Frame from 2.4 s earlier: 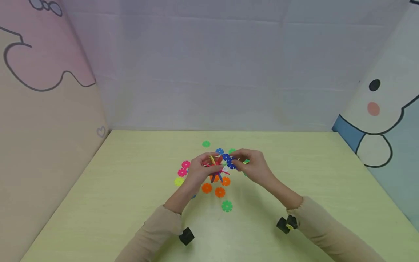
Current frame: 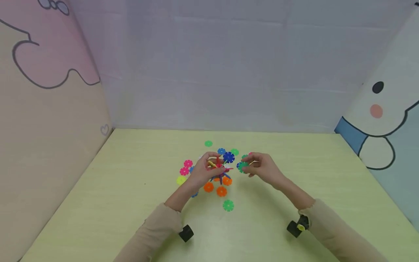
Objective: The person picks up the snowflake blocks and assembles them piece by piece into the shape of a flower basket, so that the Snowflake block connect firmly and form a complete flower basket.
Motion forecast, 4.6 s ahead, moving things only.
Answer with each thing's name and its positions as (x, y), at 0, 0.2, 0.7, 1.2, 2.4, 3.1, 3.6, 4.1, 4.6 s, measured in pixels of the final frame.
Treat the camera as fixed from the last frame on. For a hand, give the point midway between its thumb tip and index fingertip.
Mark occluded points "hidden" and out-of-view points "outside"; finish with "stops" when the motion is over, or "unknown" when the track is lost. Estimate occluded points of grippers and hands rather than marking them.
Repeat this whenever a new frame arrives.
multicolored snowflake block assembly: (220, 168) (220, 166) (221, 164) (221, 163) (219, 170) (220, 164) (220, 161) (220, 159) (220, 158)
dark blue snowflake block: (228, 157) (228, 155) (228, 153) (228, 153) (219, 157) (218, 149) (216, 148) (216, 146) (215, 144)
green snowflake block: (243, 167) (240, 166) (236, 161) (234, 160) (228, 161) (228, 152) (226, 150) (227, 147) (226, 144)
white snowflake block: hidden hidden hidden hidden (258, 163) (245, 160) (235, 157) (233, 154) (232, 152)
left hand: (222, 162) (222, 160) (222, 159) (221, 157) (217, 165) (218, 157) (219, 154) (219, 151) (220, 150)
right hand: (241, 167) (237, 164) (234, 161) (234, 160) (257, 161) (244, 159) (234, 157) (231, 154) (231, 153)

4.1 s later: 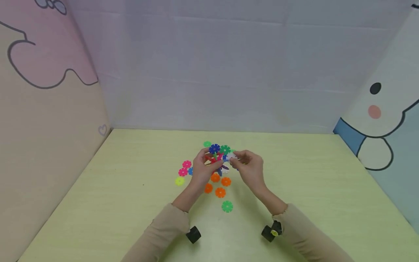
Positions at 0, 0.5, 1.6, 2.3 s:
multicolored snowflake block assembly: (219, 162) (219, 160) (215, 171) (218, 173)
dark blue snowflake block: (215, 149) (214, 146) (203, 162) (208, 164)
green snowflake block: (225, 150) (224, 147) (212, 157) (217, 160)
white snowflake block: (232, 157) (231, 155) (222, 160) (226, 163)
left hand: (218, 154) (219, 153) (214, 162) (218, 164)
right hand: (230, 157) (230, 156) (243, 162) (244, 161)

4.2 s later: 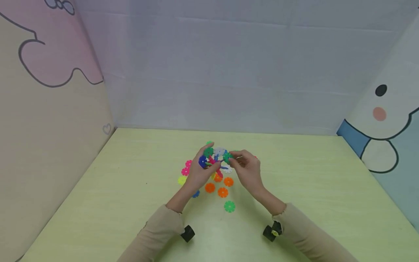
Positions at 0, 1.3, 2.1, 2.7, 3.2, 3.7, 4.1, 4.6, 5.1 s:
multicolored snowflake block assembly: (215, 163) (217, 172) (214, 173) (214, 172) (218, 168) (217, 167) (217, 167) (219, 166) (220, 171)
dark blue snowflake block: (203, 161) hidden hidden hidden hidden hidden hidden hidden (216, 183)
green snowflake block: (208, 152) (210, 162) (204, 163) (203, 162) (205, 159) (206, 160) (206, 161) (208, 161) (208, 170)
white snowflake block: (219, 153) (218, 160) (213, 160) (212, 158) (213, 155) (214, 154) (214, 154) (216, 153) (213, 162)
dark blue snowflake block: hidden hidden (240, 167) (239, 167) (233, 162) (231, 160) stops
left hand: (216, 153) (220, 160) (213, 161) (212, 159) (213, 155) (216, 155) (217, 157) (220, 156) (221, 160)
right hand: (228, 157) (227, 160) (238, 168) (236, 166) (231, 161) stops

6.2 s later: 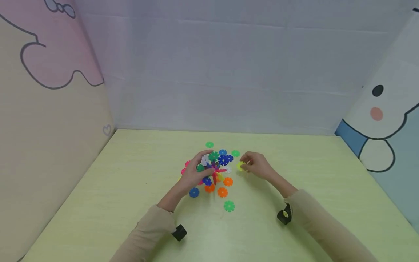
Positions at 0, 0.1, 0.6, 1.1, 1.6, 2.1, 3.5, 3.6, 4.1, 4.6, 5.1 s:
dark blue snowflake block: (208, 181) (208, 180) (211, 177) (214, 179) (220, 180) (218, 187) (222, 183) (222, 183) (224, 180) stops
green snowflake block: (200, 168) (200, 167) (203, 167) (204, 169) (207, 169) (207, 183) (210, 182) stops
white snowflake block: (205, 160) (205, 159) (206, 157) (206, 159) (208, 161) hidden hidden hidden (204, 169) stops
green snowflake block: (213, 156) (213, 155) (214, 153) (213, 152) (214, 153) (206, 163) (206, 161) stops
dark blue snowflake block: (223, 160) (222, 158) (224, 154) (223, 153) (224, 152) (214, 159) (213, 156) (214, 156) (214, 154) (212, 154) (210, 152)
yellow snowflake block: (241, 167) (237, 163) (233, 161) (231, 159) (231, 157) (224, 162) (223, 158) (223, 158) (224, 156) (221, 154) (221, 153)
right hand: (239, 165) (236, 162) (232, 160) (230, 159) (230, 157) (234, 154) (233, 162) (232, 162) (232, 161) (230, 161) (228, 160)

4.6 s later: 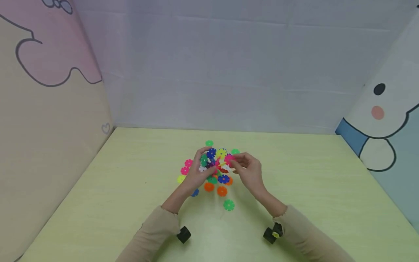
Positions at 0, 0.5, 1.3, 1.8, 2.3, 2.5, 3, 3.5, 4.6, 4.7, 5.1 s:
multicolored snowflake block assembly: (216, 167) (215, 166) (210, 173) (199, 171) (203, 170) (207, 168) (215, 167) (216, 168) (219, 171) stops
dark blue snowflake block: (224, 179) (223, 178) (222, 181) (210, 179) (215, 178) (219, 176) (227, 173) (227, 174) stops
green snowflake block: (212, 180) (211, 178) (212, 187) (200, 185) (205, 185) (209, 183) (218, 181) (220, 182) (224, 184) (224, 185) (220, 180)
white snowflake block: (203, 169) (202, 168) (202, 183) (191, 180) (195, 179) (199, 179) (207, 179) (210, 180) (213, 184) (214, 185) (211, 181)
green snowflake block: (204, 159) (203, 159) (196, 170) hidden hidden hidden hidden hidden hidden hidden hidden
dark blue snowflake block: (211, 153) (210, 151) (200, 163) (190, 160) (193, 160) (197, 159) (203, 159) (204, 160) hidden hidden hidden
yellow snowflake block: (221, 154) (221, 152) (209, 159) (199, 156) (202, 155) (205, 154) (211, 153) (212, 155) (217, 159) (218, 161) (221, 166)
pink snowflake block: (229, 159) (228, 159) (219, 161) (208, 160) (212, 159) (216, 157) (221, 153) (222, 154) (227, 158) (227, 159) (228, 165)
orange snowflake block: (229, 181) (229, 181) (229, 181) (229, 181) (231, 178) (230, 163) (229, 162) (228, 161) (230, 165) (230, 166) hidden
left hand: (213, 156) (213, 155) (209, 161) (199, 159) (202, 158) (206, 156) (212, 155) (214, 157) (214, 161) (213, 162) (216, 166)
right hand: (230, 160) (228, 159) (226, 162) (226, 179) (229, 176) (228, 163) (228, 161) (226, 161) stops

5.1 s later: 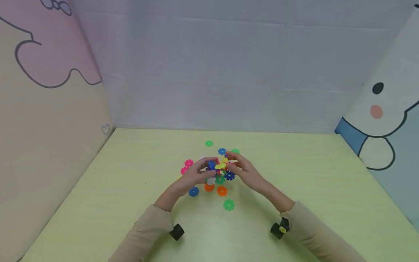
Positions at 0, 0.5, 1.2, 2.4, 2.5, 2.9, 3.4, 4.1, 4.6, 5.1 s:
multicolored snowflake block assembly: (219, 170) (219, 168) (217, 171) (198, 166) (198, 166) (204, 166) (209, 169) (208, 168) (210, 165) (206, 162)
yellow snowflake block: (221, 166) (217, 173) (218, 181) (189, 177) (189, 177) (195, 177) (200, 179) (199, 179) hidden hidden
pink snowflake block: (228, 164) (229, 171) (227, 180) (200, 179) (200, 179) (204, 179) (210, 184) (209, 183) (213, 180) (210, 177)
orange snowflake block: hidden hidden hidden (209, 173) (210, 173) (216, 176) (220, 178) (218, 177) hidden hidden
orange snowflake block: (222, 191) (222, 191) (222, 191) (224, 189) (225, 182) (221, 152) (219, 153) (218, 154) (221, 151) (214, 148)
left hand: (216, 166) (214, 162) (211, 160) (191, 156) (192, 156) (199, 156) (206, 158) (207, 157) (210, 156) (205, 157)
right hand: (224, 160) (222, 167) (223, 173) (222, 187) (224, 179) (221, 150) (218, 151) (217, 153) (220, 150) (224, 161)

